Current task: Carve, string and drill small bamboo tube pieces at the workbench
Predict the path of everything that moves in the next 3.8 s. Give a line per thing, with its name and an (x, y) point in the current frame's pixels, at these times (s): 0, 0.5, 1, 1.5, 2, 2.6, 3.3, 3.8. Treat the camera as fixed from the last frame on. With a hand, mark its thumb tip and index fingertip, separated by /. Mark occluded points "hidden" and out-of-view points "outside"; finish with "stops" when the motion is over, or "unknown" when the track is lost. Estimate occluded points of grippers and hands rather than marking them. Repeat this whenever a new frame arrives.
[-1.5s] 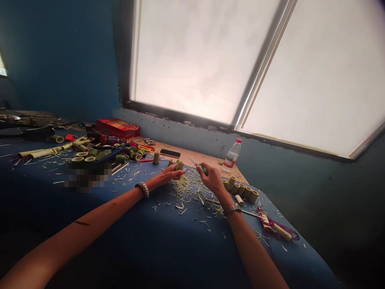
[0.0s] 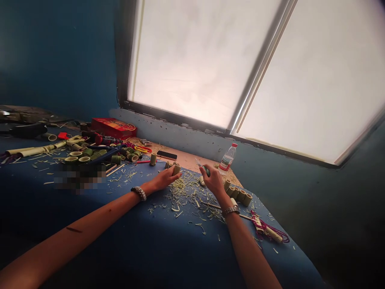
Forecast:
green-handled utility knife: (206, 170) (189, 175) (217, 167) (192, 176) (199, 170) (197, 173) (194, 176) (193, 176)
left hand: (183, 174)/(176, 176) (181, 176)/(175, 178) (182, 173)/(175, 177) (184, 177)/(176, 182) (183, 175)/(177, 179) (181, 168)/(181, 177) (185, 176)/(179, 181) (183, 179)/(176, 184)
right hand: (199, 167)/(200, 169) (183, 177)/(183, 175) (211, 161)/(209, 166) (184, 177)/(183, 177) (195, 167)/(194, 169) (189, 172)/(189, 173) (186, 175)/(186, 177) (185, 176)/(186, 176)

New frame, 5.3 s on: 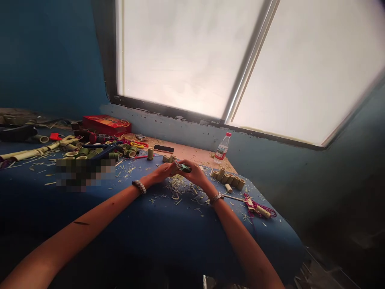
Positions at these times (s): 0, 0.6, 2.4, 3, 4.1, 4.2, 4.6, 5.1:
green-handled utility knife: (185, 168) (237, 170) (212, 152) (200, 164) (198, 165) (198, 165) (194, 163) (189, 162)
pale shaved bamboo tube piece: (177, 166) (236, 181) (243, 186) stops
short green bamboo tube piece: hidden hidden hidden hidden hidden (132, 139) (164, 156) (167, 166)
left hand: (177, 161)/(171, 172) (174, 161)/(174, 162) (144, 124)/(150, 122) (151, 143)/(154, 144) (133, 149)/(131, 145) (134, 142)/(133, 136) (167, 156)/(167, 155) (168, 163)/(169, 161)
right hand: (174, 171)/(176, 166) (225, 171)/(228, 171) (206, 149)/(205, 152) (197, 148)/(196, 150) (196, 149)/(194, 152) (196, 150)/(194, 152) (187, 157)/(190, 154) (181, 163)/(184, 165)

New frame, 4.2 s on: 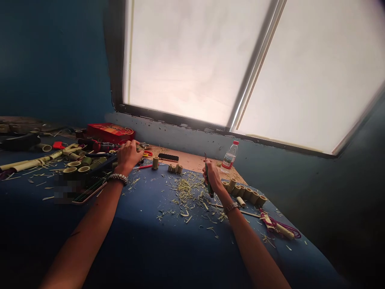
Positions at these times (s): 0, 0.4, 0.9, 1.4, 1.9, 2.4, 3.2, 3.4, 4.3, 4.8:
green-handled utility knife: (208, 177) (204, 173) (198, 173) (199, 174) (197, 173) (196, 174) (194, 172) (195, 172) (195, 171) (193, 174)
short green bamboo tube piece: (138, 148) (172, 167) (175, 177) (172, 180) (173, 178) (176, 178) (183, 175) (184, 175) (184, 170) (177, 160)
left hand: (141, 151)/(139, 145) (175, 166)/(175, 165) (175, 173)/(177, 171) (176, 164)/(172, 165) (177, 185)/(176, 177) (177, 178)/(177, 174) (182, 176)/(182, 177) (182, 176)/(182, 178) (184, 171)/(183, 173) (178, 163)/(177, 164)
right hand: (206, 160)/(203, 162) (197, 167)/(199, 164) (190, 174)/(193, 175) (190, 173)/(193, 177) (191, 173)/(194, 178) (190, 174)/(193, 178) (187, 174)/(186, 174) (187, 173)/(187, 174) (189, 170)/(189, 170) (187, 173)/(188, 174)

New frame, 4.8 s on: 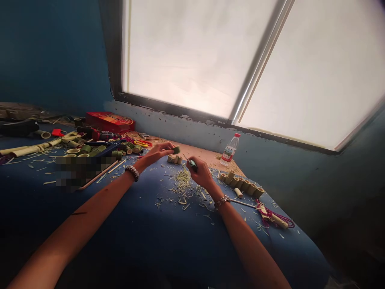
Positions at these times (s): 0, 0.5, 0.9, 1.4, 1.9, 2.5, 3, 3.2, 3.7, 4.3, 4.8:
short green bamboo tube piece: (176, 150) (180, 157) (181, 162) (179, 167) (179, 159) (180, 161) (183, 164) stops
left hand: (177, 153)/(176, 154) (179, 158)/(178, 161) (179, 163)/(177, 165) (178, 168)/(176, 169) (179, 162)/(177, 162) (182, 167)/(182, 155) (184, 169)/(184, 161) (184, 171)/(185, 161) (179, 151)/(181, 153) (177, 146)/(173, 155) (183, 162)/(183, 166)

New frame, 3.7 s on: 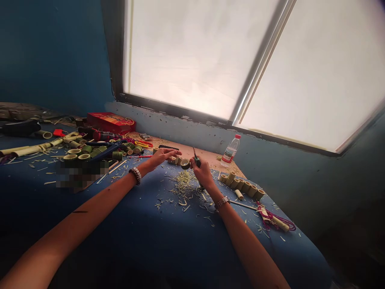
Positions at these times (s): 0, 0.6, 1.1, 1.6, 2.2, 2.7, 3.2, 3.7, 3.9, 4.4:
green-handled utility knife: (197, 162) (197, 162) (196, 162) (196, 161) (191, 162) stops
short green bamboo tube piece: (185, 164) (185, 163) (184, 164) (181, 161) (178, 156) (180, 155) (182, 154) (181, 154) (181, 154) (178, 152)
left hand: (179, 152)/(181, 154) (177, 147)/(173, 156) (184, 163)/(183, 167) (183, 167)/(180, 162) (183, 160)/(179, 162) (182, 159)/(176, 165) (181, 157)/(179, 160) (182, 155)/(179, 161) (182, 155)/(178, 162) (180, 152)/(177, 161)
right hand: (191, 159)/(191, 164) (190, 159)/(190, 163) (189, 159)/(189, 163) (189, 159)/(189, 162) (188, 161)/(185, 165) (184, 161)/(182, 162) (185, 161)/(183, 163) (184, 161)/(183, 161) (189, 160)/(187, 161) (183, 162)/(181, 163)

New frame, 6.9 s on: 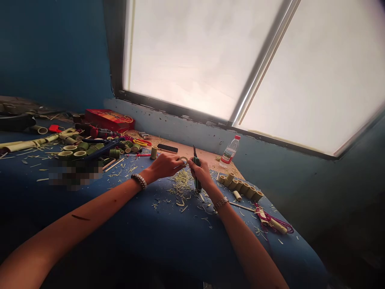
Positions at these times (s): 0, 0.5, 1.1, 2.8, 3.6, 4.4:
green-handled utility knife: (197, 167) (208, 163) (196, 162) (200, 165) (201, 165) (195, 163)
right hand: (187, 159)/(189, 164) (200, 153)/(201, 158) (187, 161)/(189, 165) (191, 154)/(195, 164) (192, 153)/(193, 161) (186, 160)/(188, 163)

